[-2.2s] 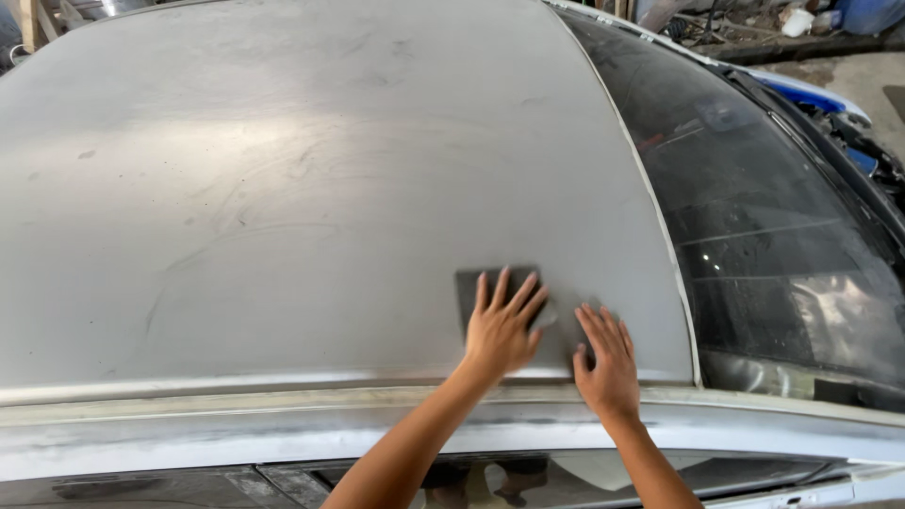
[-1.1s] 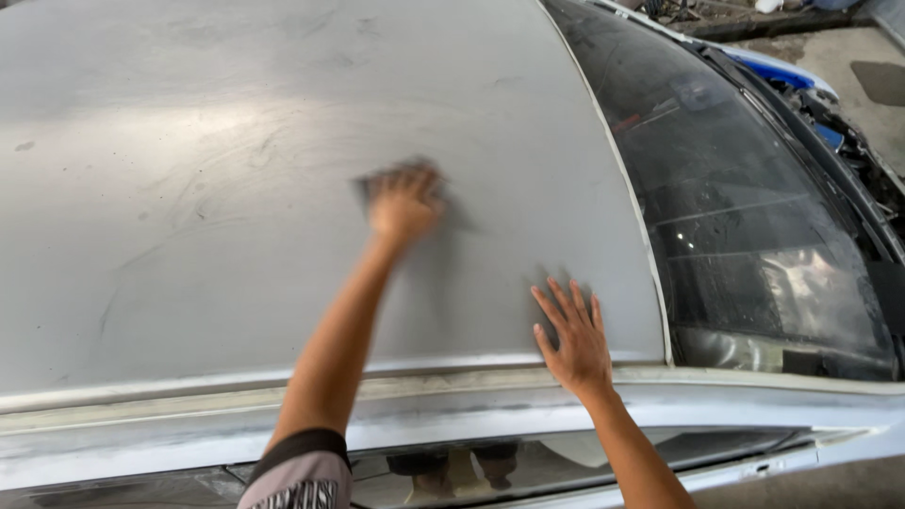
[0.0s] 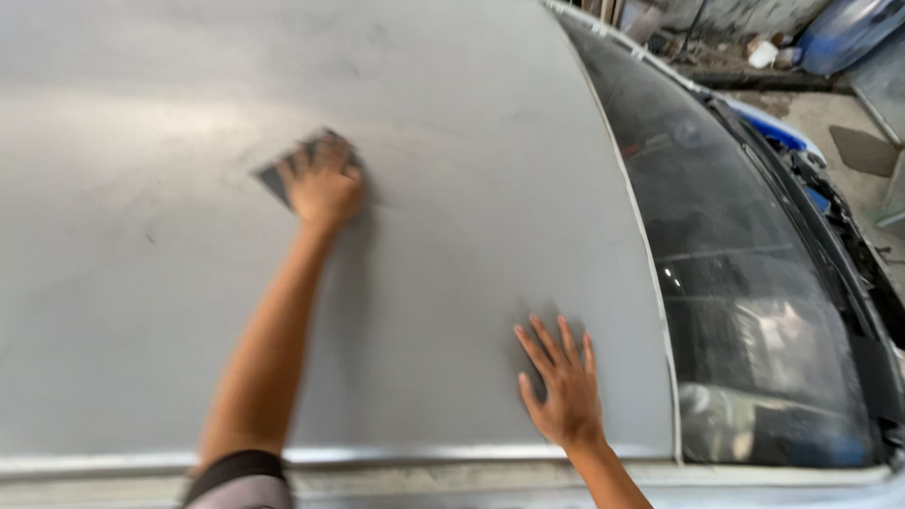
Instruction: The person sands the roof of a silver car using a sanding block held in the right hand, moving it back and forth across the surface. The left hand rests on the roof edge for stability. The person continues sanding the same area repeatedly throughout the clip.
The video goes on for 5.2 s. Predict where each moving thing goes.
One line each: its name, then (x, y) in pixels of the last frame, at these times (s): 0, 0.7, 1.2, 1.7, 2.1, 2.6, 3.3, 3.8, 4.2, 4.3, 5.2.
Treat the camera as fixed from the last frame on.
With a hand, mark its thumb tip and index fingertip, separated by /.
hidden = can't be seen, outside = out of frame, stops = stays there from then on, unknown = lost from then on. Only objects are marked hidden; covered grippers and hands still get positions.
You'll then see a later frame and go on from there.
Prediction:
dark gray sandpaper sheet: (311, 174) (397, 196) (321, 167) (298, 165) (306, 151) (383, 149) (353, 162) (319, 163) (364, 180) (269, 189) (85, 269)
left hand: (354, 161)/(345, 129) (439, 209)/(424, 170) (368, 153)/(336, 124) (355, 149)/(321, 116) (348, 129)/(335, 109) (424, 139)/(406, 115) (403, 156)/(370, 127) (374, 146)/(344, 113) (409, 193)/(400, 161) (319, 170)/(296, 134) (172, 225)/(137, 189)
right hand: (523, 377)/(519, 329) (525, 384)/(519, 335) (527, 381)/(520, 332) (529, 375)/(523, 329) (530, 372)/(522, 328) (532, 370)/(525, 326) (530, 371)/(533, 321) (527, 366)/(531, 317) (528, 361)/(530, 314) (528, 360)/(531, 312) (525, 344)/(528, 301)

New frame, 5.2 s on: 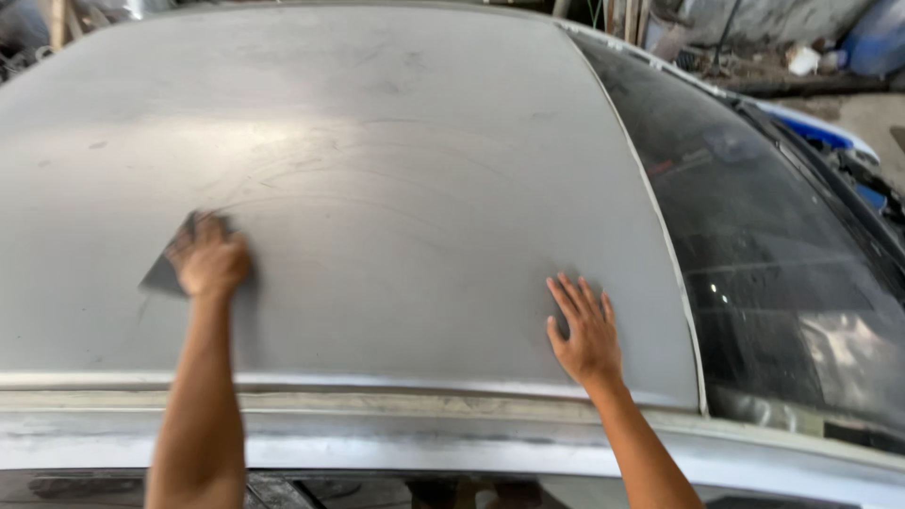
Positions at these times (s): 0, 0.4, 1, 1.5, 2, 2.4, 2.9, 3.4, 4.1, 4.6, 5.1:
dark gray sandpaper sheet: (194, 257) (450, 316) (384, 303) (398, 281) (435, 274) (499, 278) (483, 263) (476, 249) (510, 236) (486, 237) (526, 231)
left hand: (257, 223)/(232, 196) (479, 336)/(480, 291) (430, 328)/(428, 279) (440, 303)/(442, 256) (464, 292)/(469, 249) (529, 302)/(532, 262) (509, 281)/(507, 239) (508, 265)/(506, 224) (541, 251)/(536, 212) (522, 241)/(501, 204) (561, 247)/(561, 211)
right hand: (552, 320)/(552, 280) (551, 318)/(551, 278) (553, 324)/(552, 284) (554, 326)/(553, 286) (557, 328)/(556, 287) (559, 330)/(557, 289) (556, 330)/(554, 289) (555, 333)/(553, 292) (561, 337)/(558, 295) (568, 343)/(563, 299) (559, 336)/(557, 293)

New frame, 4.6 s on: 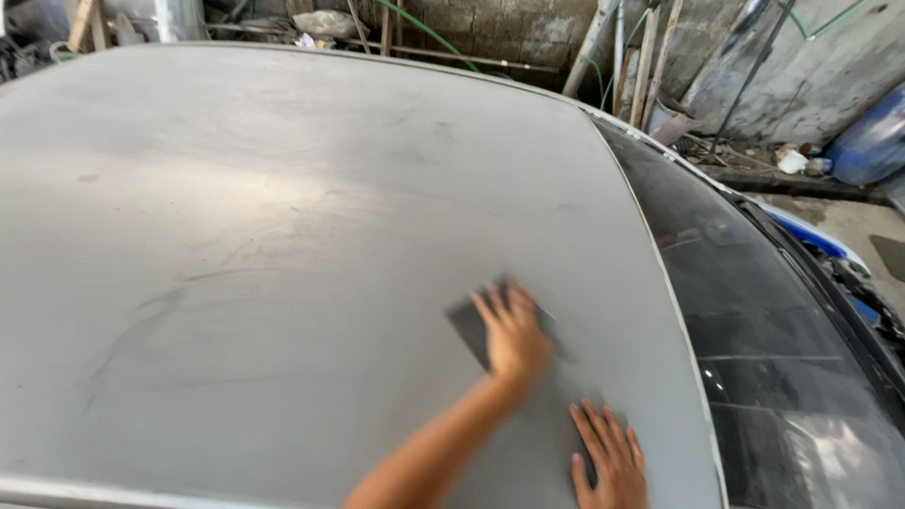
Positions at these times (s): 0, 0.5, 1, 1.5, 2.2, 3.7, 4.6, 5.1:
dark gray sandpaper sheet: (499, 322) (543, 323) (359, 239) (506, 314) (538, 315) (475, 416) (253, 391) (213, 385)
left hand: (537, 332)/(519, 290) (580, 348)/(582, 307) (403, 242)/(393, 208) (546, 344)/(540, 295) (561, 330)/(567, 294) (495, 436)/(501, 382) (318, 368)/(290, 325) (288, 356)/(258, 314)
right hand: (577, 455)/(577, 406) (573, 454)/(575, 404) (575, 458)/(599, 404) (577, 456)/(598, 403) (575, 450)/(596, 400) (555, 420)/(579, 379) (558, 408)/(570, 376) (567, 472)/(572, 430)

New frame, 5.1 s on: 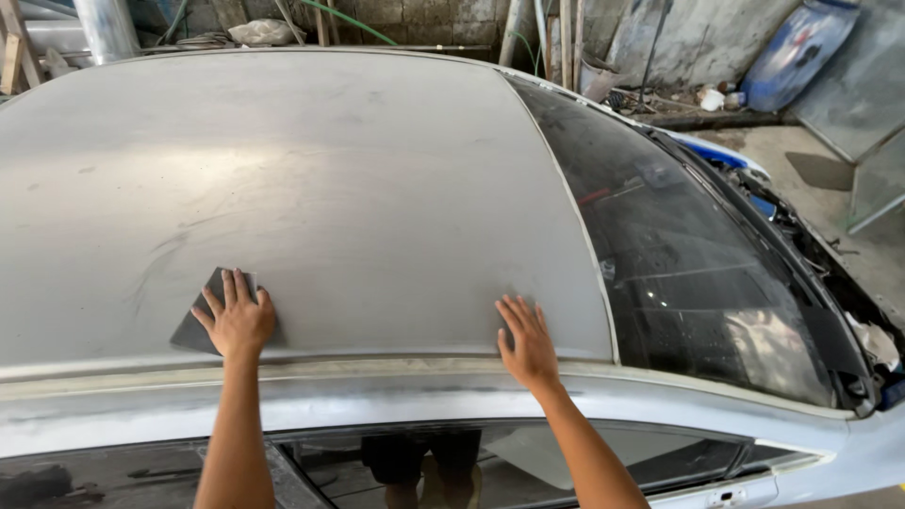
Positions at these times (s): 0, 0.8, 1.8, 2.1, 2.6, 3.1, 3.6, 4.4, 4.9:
dark gray sandpaper sheet: (222, 312) (433, 329) (430, 290) (248, 250) (287, 231) (318, 219) (366, 233) (378, 243) (397, 222)
left hand: (277, 285)/(247, 258) (451, 351)/(457, 306) (452, 312)/(455, 276) (301, 224)/(275, 202) (332, 214)/(308, 192) (363, 206)/(340, 181) (397, 234)/(389, 211) (409, 252)/(398, 223) (429, 223)/(412, 196)
right hand: (503, 332)/(502, 302) (520, 337)/(515, 309) (518, 343)/(512, 314) (519, 342)/(513, 314) (510, 342)/(512, 311) (511, 342)/(512, 311) (511, 342)/(511, 311) (498, 312)/(495, 277) (501, 313)/(496, 278)

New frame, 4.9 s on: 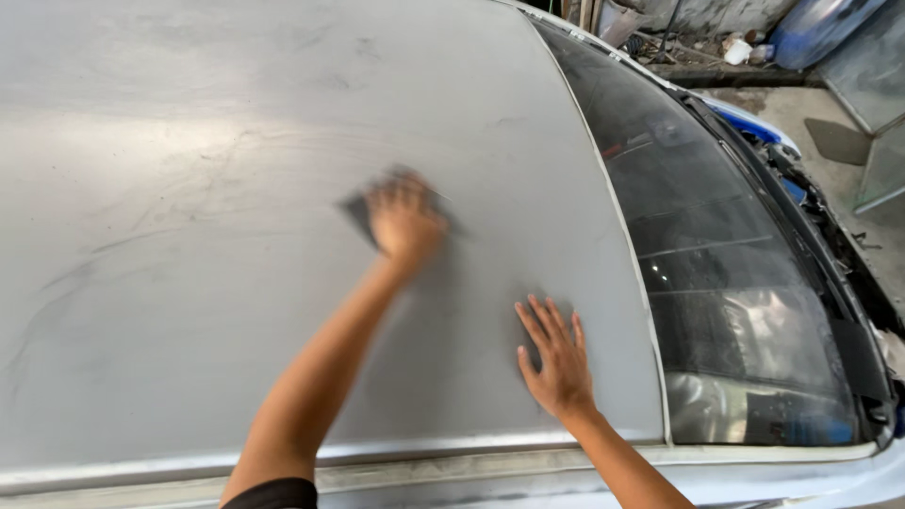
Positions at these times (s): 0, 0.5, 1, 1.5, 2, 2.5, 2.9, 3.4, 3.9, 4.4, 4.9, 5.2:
dark gray sandpaper sheet: (392, 213) (376, 188) (388, 192) (354, 175) (306, 175) (239, 256) (261, 296) (216, 244) (303, 240) (304, 216) (321, 210) (414, 269)
left hand: (432, 216)/(412, 179) (416, 185)/(398, 157) (432, 195)/(414, 161) (404, 171)/(382, 142) (351, 154)/(319, 135) (289, 228)/(261, 197) (321, 304)/(303, 250) (290, 219)/(248, 181) (352, 228)/(317, 188) (357, 208)/(322, 175) (368, 214)/(347, 183) (453, 286)/(445, 242)
right hand: (523, 349)/(520, 304) (522, 350)/(519, 305) (524, 351)/(519, 307) (524, 349)/(521, 305) (527, 345)/(523, 303) (528, 341)/(529, 298) (529, 337)/(537, 293) (527, 331)/(536, 289) (528, 333)/(531, 292) (528, 335)/(531, 295) (525, 335)/(531, 293) (524, 343)/(532, 298)

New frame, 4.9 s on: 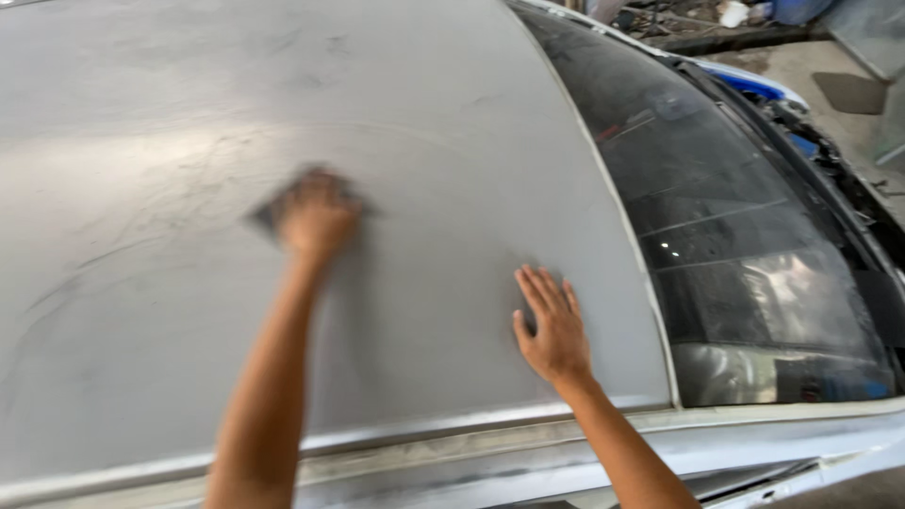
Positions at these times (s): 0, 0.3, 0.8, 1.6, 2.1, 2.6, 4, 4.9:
dark gray sandpaper sheet: (307, 209) (405, 258) (413, 259) (300, 173) (321, 185) (338, 324) (507, 335) (591, 312)
left hand: (354, 208)/(330, 181) (445, 271)/(433, 228) (456, 277)/(448, 233) (353, 149)/(310, 124) (375, 162)/(343, 133) (380, 320)/(372, 275) (372, 397)/(370, 368) (366, 408)/(369, 374)
right hand: (518, 311)/(521, 267) (519, 318)/(522, 273) (518, 322)/(521, 275) (520, 319)/(525, 271) (511, 313)/(521, 267) (498, 304)/(502, 266) (514, 383)/(489, 339) (556, 335)/(565, 292)

